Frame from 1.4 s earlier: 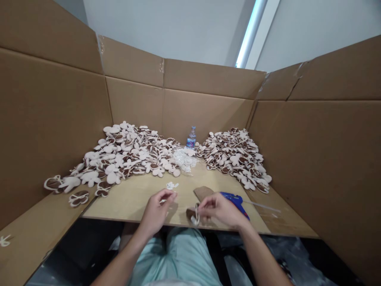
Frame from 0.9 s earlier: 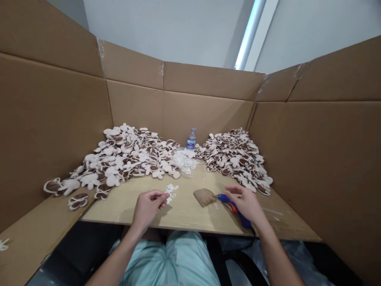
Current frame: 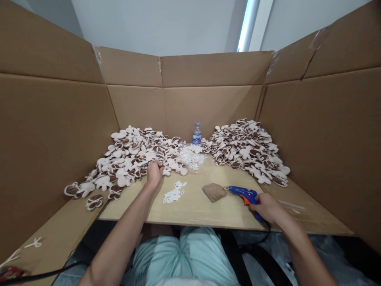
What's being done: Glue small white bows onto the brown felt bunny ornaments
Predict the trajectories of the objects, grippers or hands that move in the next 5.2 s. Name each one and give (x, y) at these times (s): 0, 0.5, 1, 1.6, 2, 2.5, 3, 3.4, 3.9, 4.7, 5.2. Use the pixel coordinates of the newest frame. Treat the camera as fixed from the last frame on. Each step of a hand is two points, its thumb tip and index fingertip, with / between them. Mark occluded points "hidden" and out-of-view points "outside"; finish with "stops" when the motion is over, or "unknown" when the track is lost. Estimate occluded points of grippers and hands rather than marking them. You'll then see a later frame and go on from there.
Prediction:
blue hot glue gun: (248, 195) (246, 182) (224, 184) (222, 183) (218, 183) (211, 188) (212, 190) (213, 191) (216, 190) (218, 190) (219, 189)
brown felt bunny ornament: hidden (161, 165) (180, 186) (179, 190) (179, 190) (182, 192) stops
left hand: (165, 165)/(162, 161) (166, 162)/(164, 160) (184, 191)/(184, 184) (183, 196)/(182, 190) (182, 195)/(183, 190) (186, 200)/(186, 192) stops
right hand: (250, 206)/(255, 209) (248, 192)/(246, 191) (224, 198)/(229, 197) (223, 197)/(230, 198) (221, 198)/(229, 195) (216, 205)/(222, 203) (215, 205)/(220, 201) (217, 204)/(219, 200) (218, 203)/(218, 199) (221, 203)/(220, 199) (222, 201)/(221, 196)

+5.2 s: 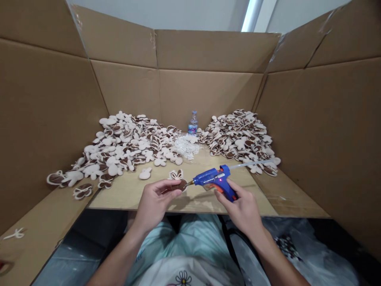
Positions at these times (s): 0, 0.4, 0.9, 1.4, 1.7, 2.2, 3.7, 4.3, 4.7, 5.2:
blue hot glue gun: (217, 178) (225, 172) (235, 182) (237, 186) (236, 189) stops
brown felt bunny ornament: (179, 182) (178, 181) (171, 176) (164, 174) (164, 175) (163, 175) (167, 182) (166, 185) (169, 186) (171, 184)
left hand: (182, 190)/(182, 183) (181, 190)/(181, 183) (173, 183)/(173, 177) (167, 180)/(167, 174) (165, 181)/(166, 174) (164, 181)/(166, 174) (171, 194)/(171, 193) (171, 196)/(169, 201) (173, 200)/(171, 202) (175, 200)/(176, 192)
right hand: (216, 190)/(215, 185) (222, 184)/(224, 183) (234, 186)/(237, 190) (233, 187)/(243, 191) (189, 187)/(188, 183) (171, 177)/(174, 175) (181, 193)/(186, 192) (180, 196)/(185, 195) (177, 203)/(185, 187) (179, 192)/(183, 190)

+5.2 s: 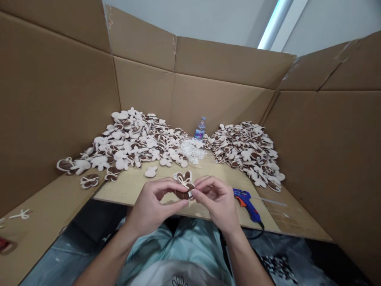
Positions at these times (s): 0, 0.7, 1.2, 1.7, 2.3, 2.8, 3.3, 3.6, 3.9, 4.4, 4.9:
blue hot glue gun: (244, 199) (244, 199) (244, 199) (244, 199) (244, 199) (244, 199) (241, 194) (245, 193) (250, 192) (244, 192) (246, 188)
brown felt bunny ornament: (185, 184) (186, 185) (182, 189) (188, 192) (187, 196) (265, 109) hidden hidden hidden hidden hidden
brown felt bunny ornament: (151, 172) (151, 172) (151, 172) (151, 172) (151, 172) (151, 172) (153, 173) (154, 174) (162, 175) (168, 171) (178, 173)
left hand: (187, 200)/(189, 192) (189, 196)/(182, 192) (190, 201)/(177, 196) (192, 200)/(188, 198) (191, 209)/(185, 201) (154, 172)/(152, 166) (155, 175)/(154, 176) (152, 177)/(153, 174) (160, 177)/(159, 175) (163, 173)/(159, 171) (174, 178)/(167, 177)
right hand: (192, 193)/(197, 192) (191, 191)/(192, 184) (184, 195)/(183, 191) (191, 191)/(188, 192) (192, 197)/(186, 199) (241, 178)/(240, 164) (244, 203)/(243, 204) unknown

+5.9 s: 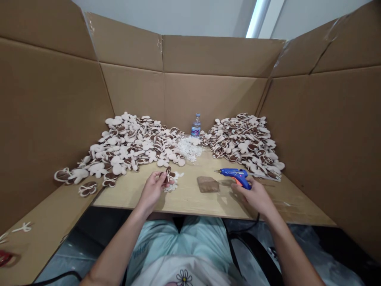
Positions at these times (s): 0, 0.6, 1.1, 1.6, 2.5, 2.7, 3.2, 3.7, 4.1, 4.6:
blue hot glue gun: (239, 176) (233, 173) (219, 183) (219, 182) (221, 182) (221, 182) (223, 180) (241, 184) (239, 189) (235, 194)
brown felt bunny ornament: (167, 176) (177, 177) (184, 180) (183, 181) (183, 181) (184, 181) (183, 180) (178, 174) (170, 169) (158, 171)
left hand: (169, 172)/(165, 176) (179, 181)/(175, 181) (184, 186)/(184, 183) (187, 190)/(184, 185) (186, 188)/(184, 184) (185, 188)/(184, 184) (184, 188)/(183, 183) (179, 181)/(175, 176) (171, 176)/(167, 170) (163, 173)/(161, 169)
right hand: (233, 184)/(237, 183) (228, 183)/(231, 185) (215, 194)/(215, 189) (216, 195)/(216, 188) (219, 194)/(218, 187) (220, 194)/(218, 188) (221, 192)/(220, 187) (239, 191)/(238, 193) (236, 195)/(243, 202) (204, 193)/(203, 191)

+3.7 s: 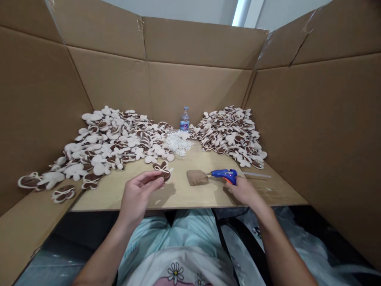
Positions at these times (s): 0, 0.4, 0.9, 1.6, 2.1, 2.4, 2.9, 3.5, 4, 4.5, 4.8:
blue hot glue gun: (228, 176) (226, 181) (224, 185) stops
brown felt bunny ornament: (163, 172) (153, 166) (146, 168) (143, 170) (145, 169) (148, 168) (151, 172) (152, 173) (156, 174) (159, 174) (162, 176)
small white bow: hidden hidden hidden hidden (161, 169) (167, 172) (160, 181) (160, 182) (160, 186) (162, 187) (164, 187)
left hand: (165, 179)/(162, 173) (157, 173)/(153, 168) (148, 171)/(146, 167) (144, 172)/(143, 168) (146, 173)/(145, 168) (148, 175)/(148, 171) (158, 185)/(153, 178) (156, 185)/(152, 182) (159, 186)/(154, 183) (160, 186)/(158, 181) (161, 187)/(163, 183)
right hand: (226, 182)/(225, 184) (223, 186)/(230, 192) (193, 188)/(191, 186) (158, 174)/(160, 174) (162, 171)/(159, 173) (169, 173)/(170, 170) (165, 184)/(163, 183) (164, 183)/(162, 182) (161, 187)/(168, 174) (163, 188)/(169, 177) (162, 191)/(172, 175)

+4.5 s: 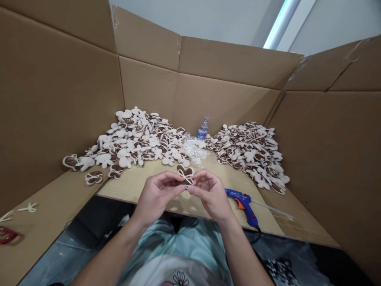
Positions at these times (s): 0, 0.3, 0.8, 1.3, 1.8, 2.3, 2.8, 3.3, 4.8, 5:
blue hot glue gun: (242, 200) (242, 200) (242, 200) (242, 200) (242, 200) (242, 200) (242, 200) (242, 200) (250, 187) (248, 181)
left hand: (186, 186)/(184, 182) (187, 188)/(189, 184) (187, 187)/(189, 183) (187, 186)/(187, 182) (186, 187)/(187, 182) (188, 188)/(190, 184) (190, 189)/(187, 186) (148, 162)/(147, 161) (179, 177)/(177, 170) (182, 177)/(178, 173)
right hand: (188, 189)/(193, 180) (188, 192)/(196, 178) (193, 189)/(196, 178) (196, 186)/(197, 181) (191, 190)/(197, 189) (191, 188)/(198, 179) (190, 185)/(196, 176) (259, 149)/(261, 142) (247, 196)/(246, 198) (247, 194)/(244, 188)

